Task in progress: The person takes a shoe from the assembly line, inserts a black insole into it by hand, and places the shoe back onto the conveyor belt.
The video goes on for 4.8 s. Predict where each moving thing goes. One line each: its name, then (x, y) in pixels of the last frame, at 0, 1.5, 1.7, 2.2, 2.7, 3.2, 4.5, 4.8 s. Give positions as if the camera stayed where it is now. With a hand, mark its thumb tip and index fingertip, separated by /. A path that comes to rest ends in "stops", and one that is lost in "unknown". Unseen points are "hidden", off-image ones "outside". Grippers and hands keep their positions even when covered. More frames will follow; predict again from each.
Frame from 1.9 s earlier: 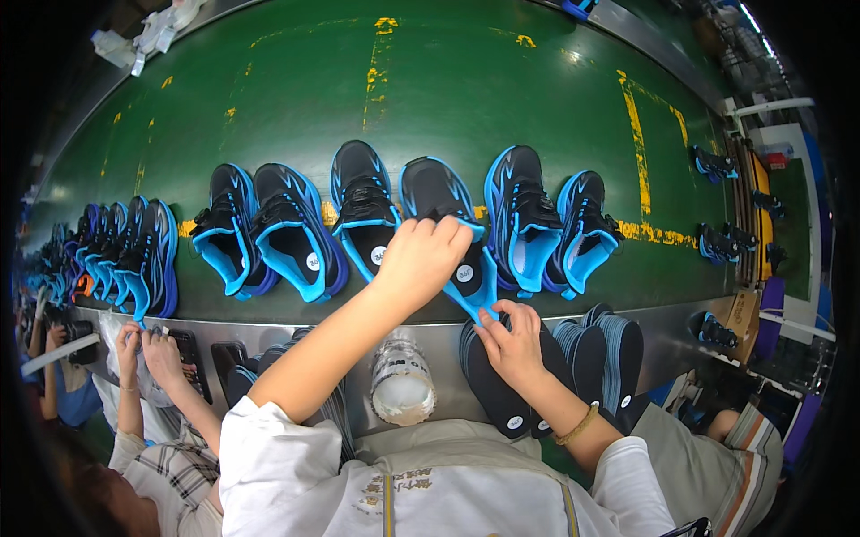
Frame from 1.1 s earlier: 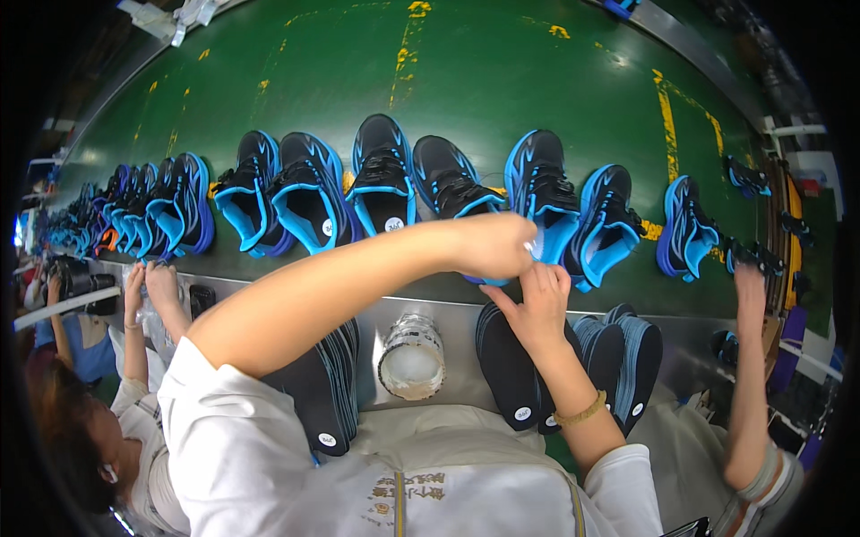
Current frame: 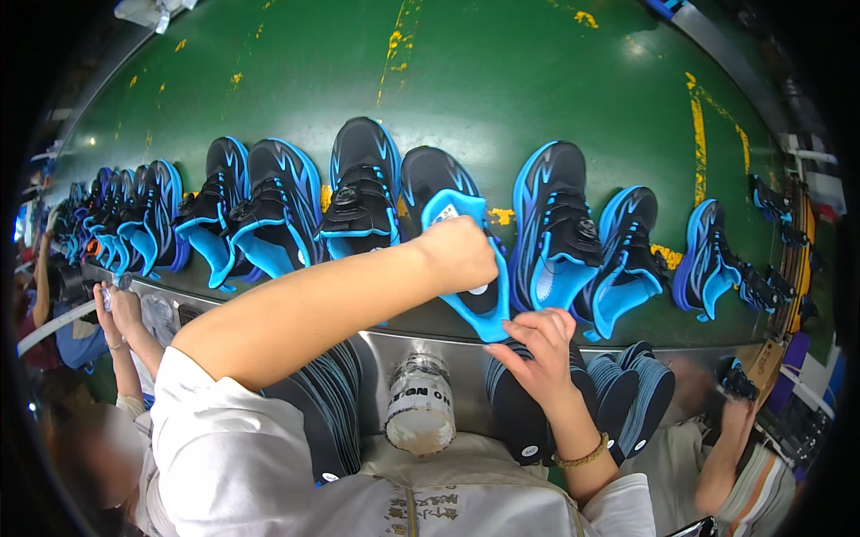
black and blue sneaker: (554, 231) (584, 253) (594, 265) (586, 255) (587, 256) (583, 254) (592, 242) (590, 248)
black insole with blue underside: hidden (652, 367) (643, 331) (591, 254) (590, 259) (579, 250) hidden hidden
left hand: (466, 281)/(460, 272) (603, 209)/(580, 223) (622, 232)/(594, 232) (622, 225)/(593, 234) (622, 238)/(588, 229) (617, 232)/(586, 236) (613, 256)/(609, 226) (620, 240)/(593, 223)
right hand: (497, 346)/(514, 326) (636, 445)/(669, 433) (657, 390)/(663, 390) (599, 285)/(604, 279) (604, 304)/(609, 299) (587, 281)/(584, 272) (574, 254)/(566, 237) (592, 285)/(580, 253)

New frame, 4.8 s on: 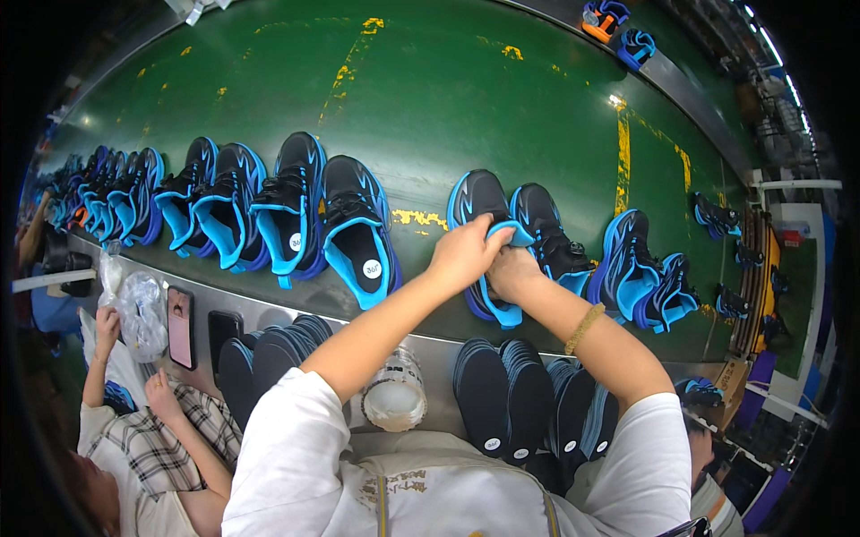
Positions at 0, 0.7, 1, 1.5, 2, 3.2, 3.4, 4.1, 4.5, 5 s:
black and blue sneaker: (550, 240) (550, 240) (550, 240) (550, 240) (550, 240) (549, 271) stops
black insole with blue underside: hidden (491, 275) (490, 283) (487, 265) (511, 273) stops
black insole with blue underside: hidden hidden hidden (549, 393) (547, 394) (584, 329) (576, 328) (558, 291) (550, 280) (541, 281)
left hand: (509, 234)/(486, 221) (494, 238)/(494, 227) (475, 260)/(477, 253) (474, 233)/(474, 226) (472, 223)/(464, 236) (576, 250)/(554, 249) (574, 251)/(552, 249) (576, 253)/(551, 247) (575, 257)/(554, 253) (570, 258)/(551, 253)
right hand: (495, 284)/(487, 257) (493, 321)/(499, 304) (491, 348)/(496, 330) (533, 391)/(551, 366) (526, 440)/(557, 417) (591, 318)/(590, 321) (583, 315)/(583, 323) (553, 316)/(566, 303) (546, 293)/(547, 291) (538, 300)/(541, 291)

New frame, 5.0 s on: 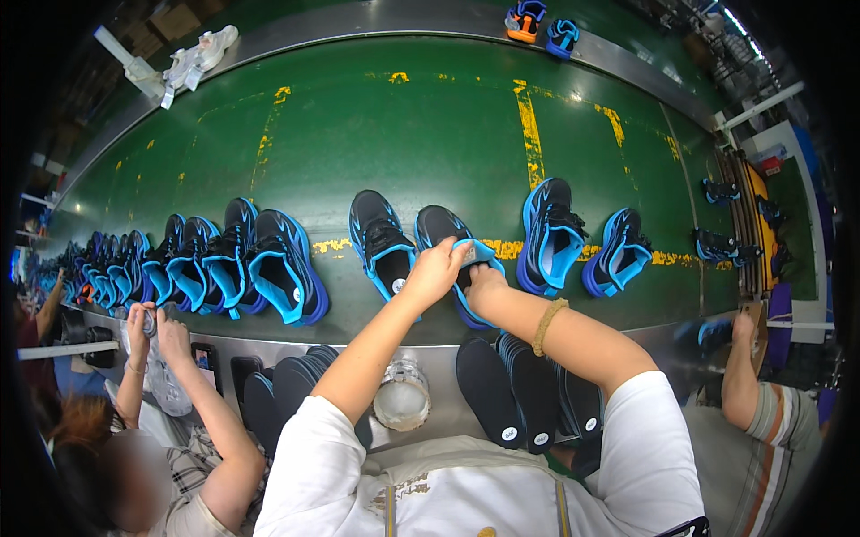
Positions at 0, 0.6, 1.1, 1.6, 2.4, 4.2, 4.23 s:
black and blue sneaker: (460, 264) (461, 262) (461, 266) (449, 253) (456, 270) (444, 253) (444, 253)
black insole with blue underside: (468, 277) (477, 287) (473, 287) (464, 273) (476, 298) (470, 277) (470, 277)
left hand: (467, 244)/(456, 245) (467, 253)/(465, 246) (454, 260)/(452, 254) (450, 254)/(446, 249) (460, 294)/(458, 286) (563, 228)/(541, 237) (565, 227)/(543, 237)
right hand: (469, 296)/(475, 287) (471, 320)/(481, 308) (488, 332)/(491, 321) (466, 312)/(467, 287) (487, 348)/(490, 335) (627, 336)/(634, 322) (628, 329)/(634, 318)

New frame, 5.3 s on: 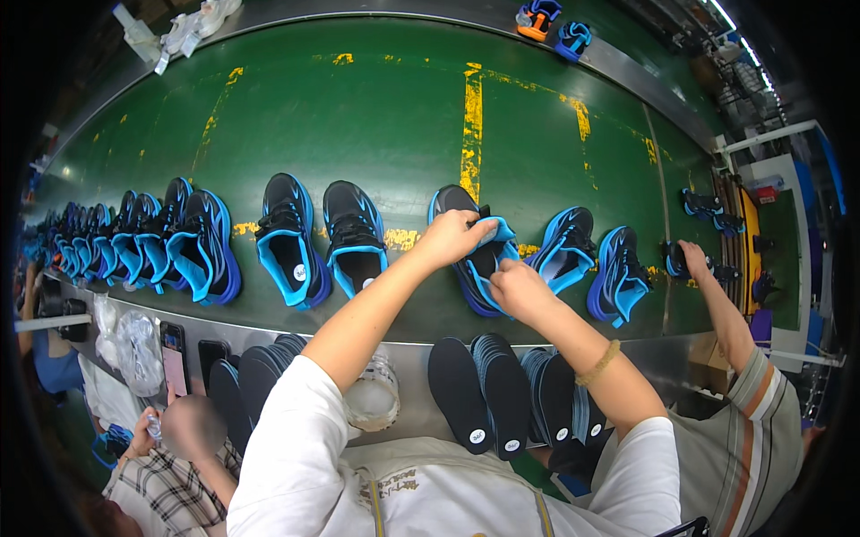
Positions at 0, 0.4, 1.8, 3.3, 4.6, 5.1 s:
black and blue sneaker: (564, 250) (564, 250) (564, 250) (551, 266) (542, 260) (543, 262)
black insole with blue underside: (486, 262) (487, 261) (490, 280) (493, 272) stops
black insole with blue underside: hidden hidden hidden (619, 355) (539, 268) (538, 273)
left hand: (495, 223)/(473, 226) (493, 226)/(471, 239) (467, 261)/(467, 252) (568, 239)/(556, 222) (561, 239)/(534, 245) (562, 244)/(537, 248)
right hand: (496, 288)/(497, 287) (491, 285)/(493, 281) (499, 337)/(500, 321) (630, 370)/(626, 371) (540, 281)/(541, 279) (541, 292)/(534, 280)

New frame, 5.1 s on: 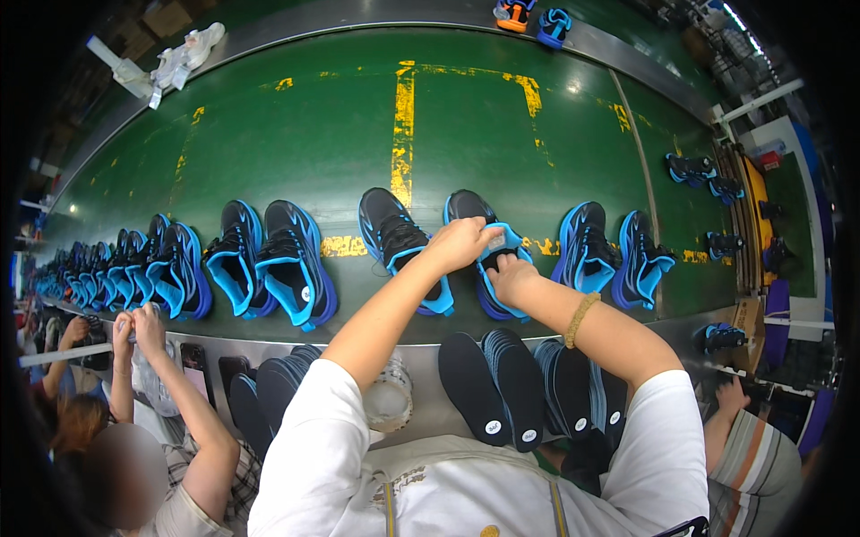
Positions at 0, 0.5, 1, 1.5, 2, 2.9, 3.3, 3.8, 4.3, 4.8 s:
black and blue sneaker: (585, 251) (585, 251) (585, 251) (585, 251) (585, 251) (585, 251) (573, 252) (566, 255) (554, 252) (573, 255)
black insole with blue underside: (496, 264) (498, 273) (503, 289) (491, 267) (489, 264) (511, 268) stops
black insole with blue underside: hidden (482, 385) (482, 385) (482, 385) (482, 385) (514, 386) (647, 295) (607, 278) (572, 379) (572, 379)
black insole with blue underside: hidden hidden hidden hidden hidden hidden hidden hidden (608, 375) (643, 369)
left hand: (502, 230)/(479, 238) (497, 224)/(473, 204) (494, 270)/(490, 255) (478, 235)/(472, 231) (472, 229)/(465, 224) (596, 273)/(598, 245) (595, 226)/(571, 213) (582, 221)/(557, 215) (569, 220)/(539, 224) (588, 218)/(570, 223)
right hand: (497, 285)/(493, 272) (499, 305)/(517, 305) (513, 341)/(518, 331) (531, 323)/(537, 295) outside (525, 431)/(544, 403) (652, 337)/(657, 337) (611, 306)/(615, 303) (584, 411)/(599, 394) (632, 395)/(654, 373)

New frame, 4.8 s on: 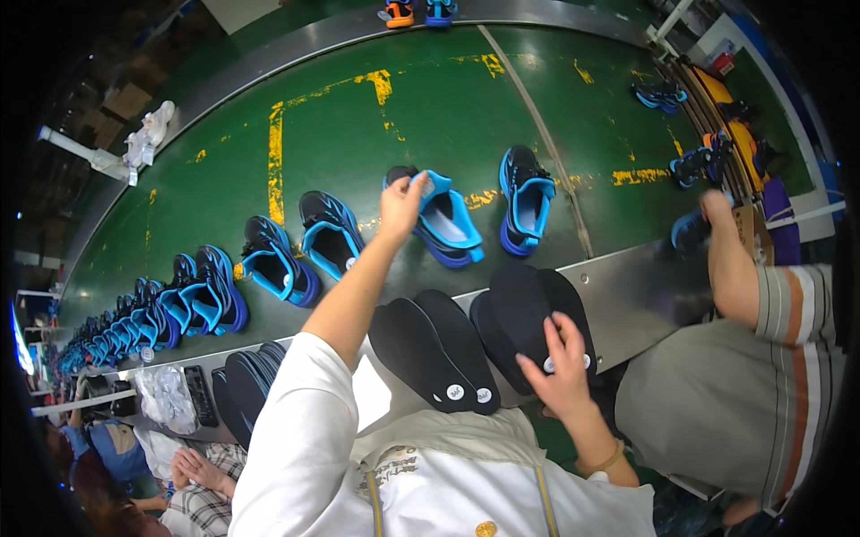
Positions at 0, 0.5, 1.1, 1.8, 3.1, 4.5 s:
black and blue sneaker: (437, 217) (448, 216) (446, 212) (445, 213) (445, 215) (436, 200)
black insole with blue underside: (527, 320) (472, 219) (464, 219) (464, 220) (459, 230) (447, 216)
left hand: (423, 175)/(419, 187) (443, 185)/(438, 196) (450, 187)/(438, 204) (451, 187)/(438, 206) (440, 211)/(435, 206) (513, 169)/(496, 164)
right hand: (526, 355)/(545, 322) (495, 237)/(499, 237) (480, 243)/(485, 235) (468, 234)/(467, 229) (480, 271)/(479, 261) (609, 235)/(607, 238)

